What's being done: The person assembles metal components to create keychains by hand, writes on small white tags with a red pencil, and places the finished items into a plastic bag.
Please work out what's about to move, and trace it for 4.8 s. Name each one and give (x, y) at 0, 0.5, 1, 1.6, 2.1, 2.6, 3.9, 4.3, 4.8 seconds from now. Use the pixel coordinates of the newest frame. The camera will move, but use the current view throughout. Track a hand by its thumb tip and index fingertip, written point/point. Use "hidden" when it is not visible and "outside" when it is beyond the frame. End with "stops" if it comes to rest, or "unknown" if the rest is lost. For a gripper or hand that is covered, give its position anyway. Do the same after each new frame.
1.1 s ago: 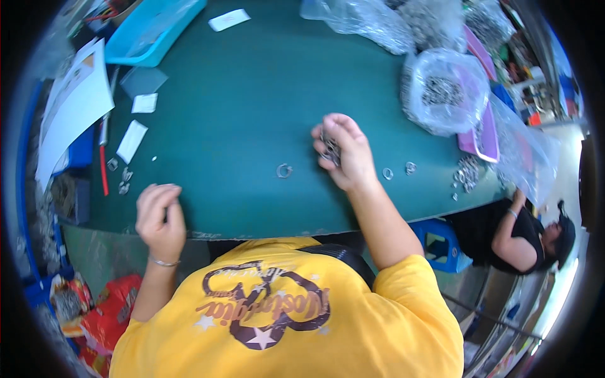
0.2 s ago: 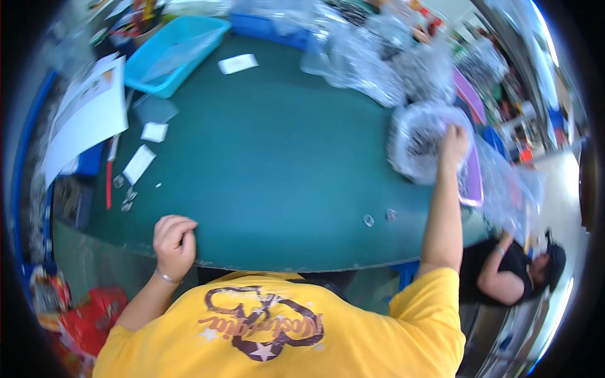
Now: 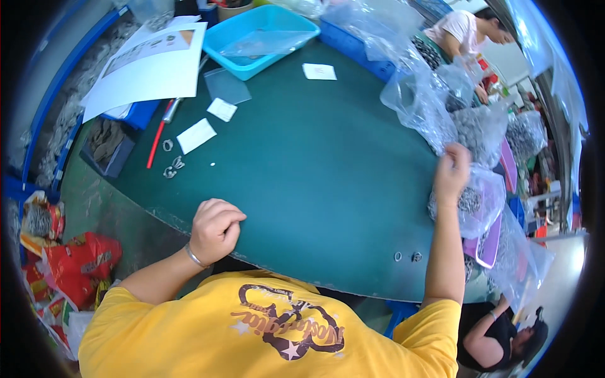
white tag with red number: (320, 72) (315, 70) (317, 73) (326, 189) (328, 188) (322, 195) (363, 201) (368, 216) (346, 221)
stack of white paper tags: hidden hidden hidden hidden hidden hidden (321, 188) (275, 159) (209, 128)
small bunch of metal keychain clasps: (174, 167) (174, 167) (174, 167) (173, 160) (228, 196) (301, 237) stops
left hand: (233, 217)/(240, 218) (234, 222)/(240, 221) (231, 217)/(237, 214) (180, 157)/(173, 153) (292, 233)/(293, 228) (306, 200)/(311, 186) (307, 190)/(318, 160) (267, 160)/(260, 150) (286, 230)/(295, 195)
right hand: (447, 158)/(446, 150) (311, 81)/(325, 78) (322, 82)/(329, 83) (353, 197)/(347, 187) (323, 199)/(339, 174) (322, 197)/(327, 183) (371, 193)/(363, 190) (376, 208)/(372, 205) (358, 209)/(351, 210)

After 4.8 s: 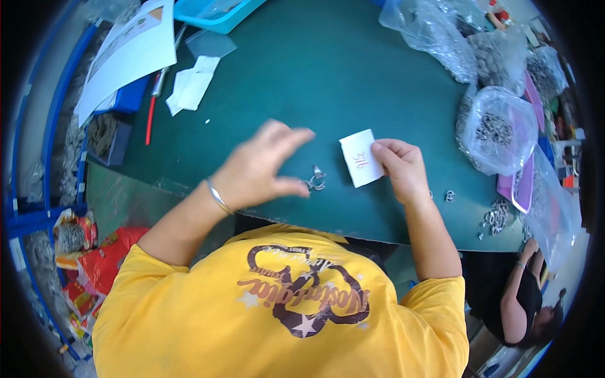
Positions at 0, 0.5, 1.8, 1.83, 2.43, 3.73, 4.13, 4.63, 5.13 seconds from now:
white tag with red number: (362, 158) (506, 167) (415, 18) (412, 22) (409, 196) (410, 203) (410, 203) (410, 203) (383, 186)
open clear plastic bag of metal rings: (496, 130) (496, 130) (373, 86) (364, 85) (365, 72) stops
small bunch of metal keychain clasps: (314, 180) (349, 126) hidden hidden (349, 187) (399, 188) (469, 161) (440, 65) hidden
left hand: (297, 177)/(299, 136) (356, 123)/(359, 122) (247, 44)/(246, 68) (235, 57)/(233, 83) (360, 160)/(361, 179) (382, 172)/(385, 160) (382, 183)/(397, 158) (357, 73)/(371, 64) (388, 204)/(407, 199)
right hand: (375, 144)/(368, 146) (500, 169)/(501, 166) (409, 7)/(402, 8) (408, 17)/(402, 18) (379, 183)/(390, 175) (393, 181)/(398, 171) (460, 158)/(451, 149) (436, 73)/(438, 58) (381, 196)/(388, 185)

